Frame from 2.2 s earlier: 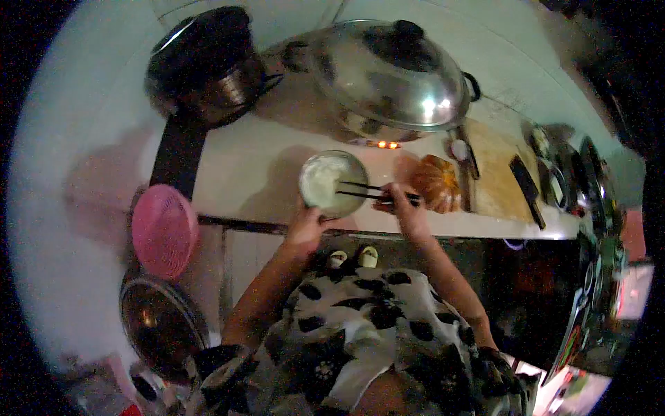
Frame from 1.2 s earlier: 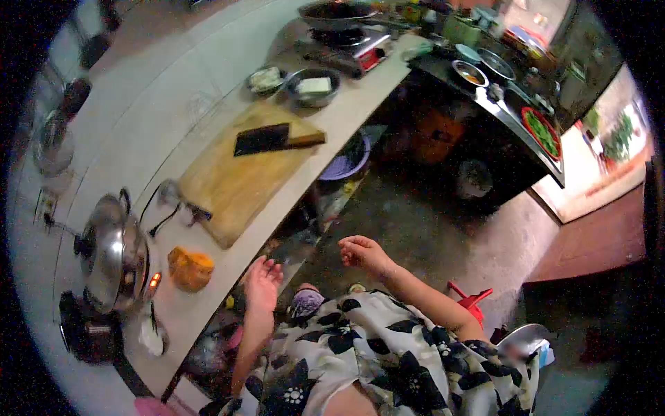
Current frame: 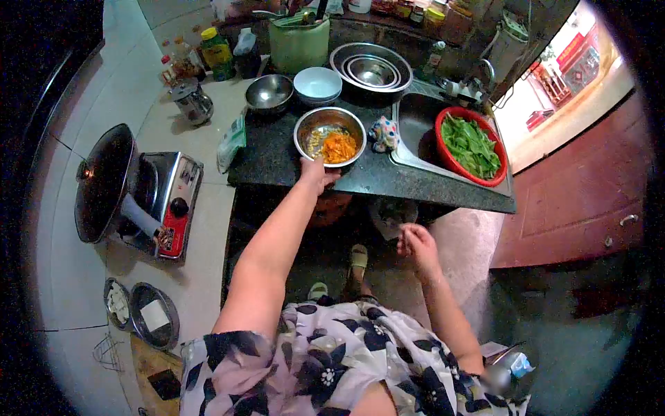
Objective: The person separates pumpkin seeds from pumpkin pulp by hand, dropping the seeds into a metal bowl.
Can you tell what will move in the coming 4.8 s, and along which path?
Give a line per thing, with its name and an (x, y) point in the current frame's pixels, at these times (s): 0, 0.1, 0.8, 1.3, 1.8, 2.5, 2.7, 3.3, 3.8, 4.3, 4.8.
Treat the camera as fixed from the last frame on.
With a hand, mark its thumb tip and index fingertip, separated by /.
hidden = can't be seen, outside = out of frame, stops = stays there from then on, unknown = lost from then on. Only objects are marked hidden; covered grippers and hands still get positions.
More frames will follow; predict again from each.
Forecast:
metal bowl of pumpkin seeds and pulp: (329, 137) (338, 139) (362, 151) (368, 150) stops
clump of orange pumpkin pulp: hidden hidden hidden (384, 135) (377, 132) (372, 139) (367, 136) stops
left hand: (322, 156)/(313, 153) (327, 160)/(322, 154) (354, 170)/(345, 165) (356, 171)/(348, 168) (358, 132)/(357, 130) (364, 136)/(367, 134) (365, 140)/(365, 133) (375, 140)/(368, 132) (366, 138)/(364, 135) (360, 133)/(366, 132) (362, 147)/(367, 141)
right hand: (406, 232)/(402, 227) (407, 196)/(402, 192) (377, 139)/(370, 132) (387, 137)/(383, 133) (387, 136)/(374, 124) (385, 132)/(379, 125) (382, 136)/(380, 127) (378, 139)/(375, 134) (380, 134)/(374, 132) (380, 134)/(374, 128) (381, 136)/(374, 125)

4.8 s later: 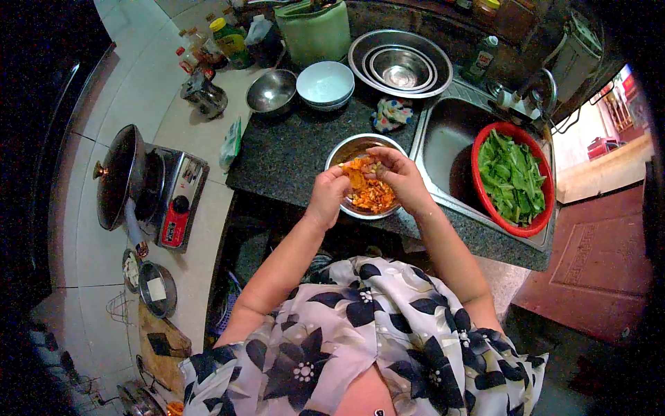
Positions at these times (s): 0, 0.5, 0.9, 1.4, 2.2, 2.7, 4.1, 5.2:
clump of orange pumpkin pulp: (356, 171) (366, 173) (344, 169) (342, 170) (345, 173) (353, 170) (349, 166) (348, 168)
left hand: (350, 179)/(360, 170) (357, 161)/(362, 167) (349, 165)/(346, 161) (343, 167)/(342, 160) (342, 169)/(350, 160) (339, 158)/(358, 152) (343, 163)/(342, 144) (339, 165)/(338, 146)
right hand: (375, 170)/(369, 152) (383, 167)/(379, 154) (397, 147)/(384, 141) (379, 161)/(375, 146) (375, 160)/(368, 158) (371, 170)/(370, 157) (373, 174)/(372, 167) (376, 172)/(371, 163)

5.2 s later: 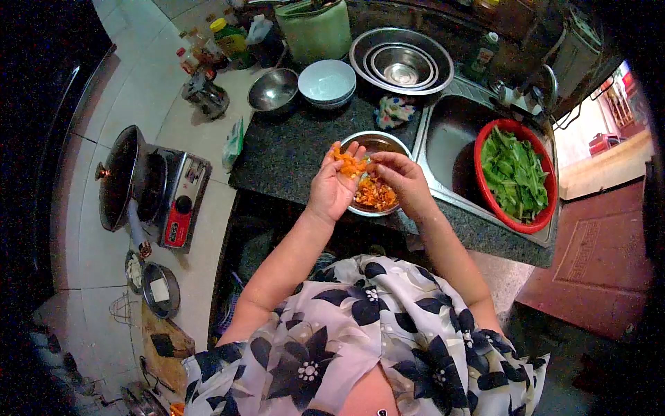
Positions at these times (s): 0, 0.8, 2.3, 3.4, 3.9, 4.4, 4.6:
left hand: (342, 162)/(340, 143) (348, 163)/(345, 142) (346, 149)/(359, 143) (365, 177)/(356, 139) (364, 175)/(357, 140) (363, 175)/(361, 144) (356, 170)/(358, 142)
right hand: (379, 168)/(374, 159) (364, 181)/(367, 170) (368, 177)/(369, 166) (366, 173)/(366, 162) (366, 173)/(364, 165) (375, 164)/(372, 158) (380, 160)/(375, 152)

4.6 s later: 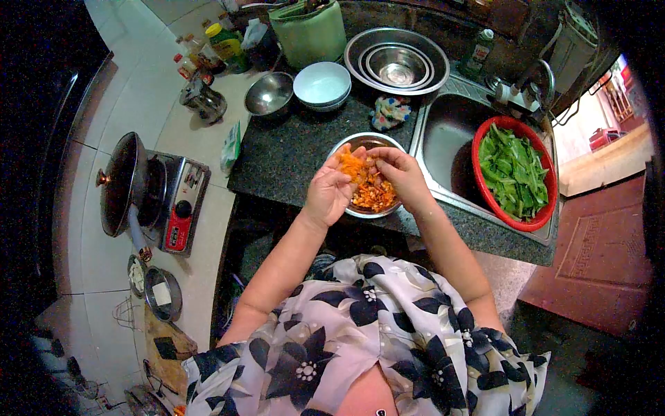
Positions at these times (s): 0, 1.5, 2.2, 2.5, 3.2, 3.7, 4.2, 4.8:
clump of orange pumpkin pulp: (352, 165) (369, 167) (377, 172) (383, 176) (383, 183) (386, 174) (380, 180) (384, 179)
left hand: (350, 172)/(352, 145) (351, 170)/(370, 141) (305, 154)/(341, 119) (316, 148)/(355, 126) (377, 184)/(382, 160) (384, 180)/(380, 151) (374, 183)/(375, 170) (362, 164)/(364, 156)
right hand: (375, 162)/(369, 154) (392, 148)/(363, 151) (390, 167)/(370, 152) (400, 157)/(375, 152) (385, 160)/(373, 156) (403, 151)/(378, 153) (410, 142)/(357, 151) (422, 154)/(375, 158)

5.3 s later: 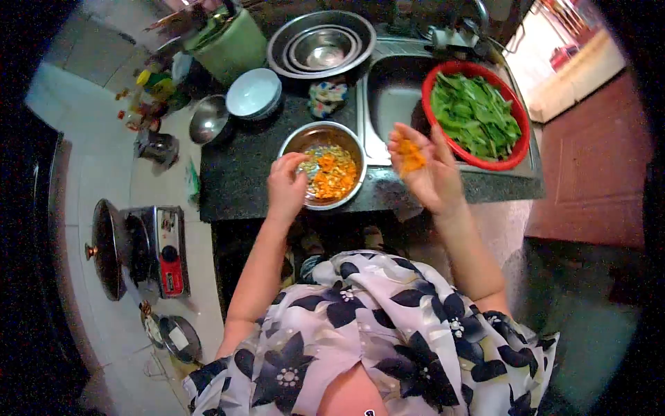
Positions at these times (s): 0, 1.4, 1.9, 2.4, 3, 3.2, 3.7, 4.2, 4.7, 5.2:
clump of orange pumpkin pulp: hidden hidden hidden hidden (315, 153) (307, 155) (314, 164) (318, 167) (303, 168) (298, 169)
left hand: (299, 173)/(306, 159) (384, 348)/(371, 330) (305, 353)/(287, 332) (295, 198)/(298, 187) (300, 170)/(298, 158) (313, 168)/(306, 146) (314, 169)/(312, 159) (309, 163)/(312, 159) (301, 166)/(303, 160) (301, 170)/(298, 162)
right hand: (441, 126)/(403, 127) (418, 217)/(409, 217) (405, 197)/(394, 198) (346, 146)/(340, 144) (318, 155)/(314, 148) (318, 164)/(311, 145) (328, 159)/(321, 149) (326, 159)/(323, 154) (315, 171)/(313, 157) (311, 163)/(308, 158)

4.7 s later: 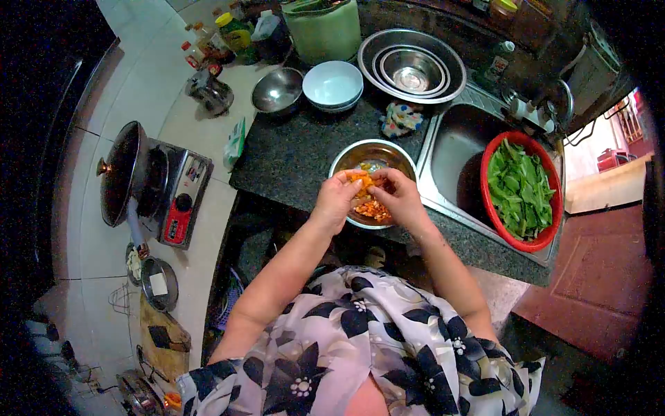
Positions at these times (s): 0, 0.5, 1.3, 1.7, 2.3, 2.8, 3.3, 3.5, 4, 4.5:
clump of orange pumpkin pulp: (362, 182) (357, 181) (355, 179) (339, 171) (335, 176) (335, 178) (339, 177) (337, 175) (346, 178) (344, 174)
left hand: (361, 180)/(365, 174) (360, 184)/(358, 175) (357, 184)/(358, 178) (340, 170)/(337, 163) (334, 174)/(333, 167) (332, 178)/(332, 171) (335, 176)/(335, 168) (332, 174)/(333, 164) (353, 183)/(349, 170) (327, 169)/(338, 162)
right hand: (372, 190)/(375, 176) (372, 182)/(370, 175) (373, 179)/(370, 173) (391, 165)/(376, 159) (376, 179)/(370, 164) (375, 182)/(370, 165) (374, 177)/(371, 167) (373, 180)/(369, 170) (362, 180)/(362, 177) (375, 175)/(372, 170)

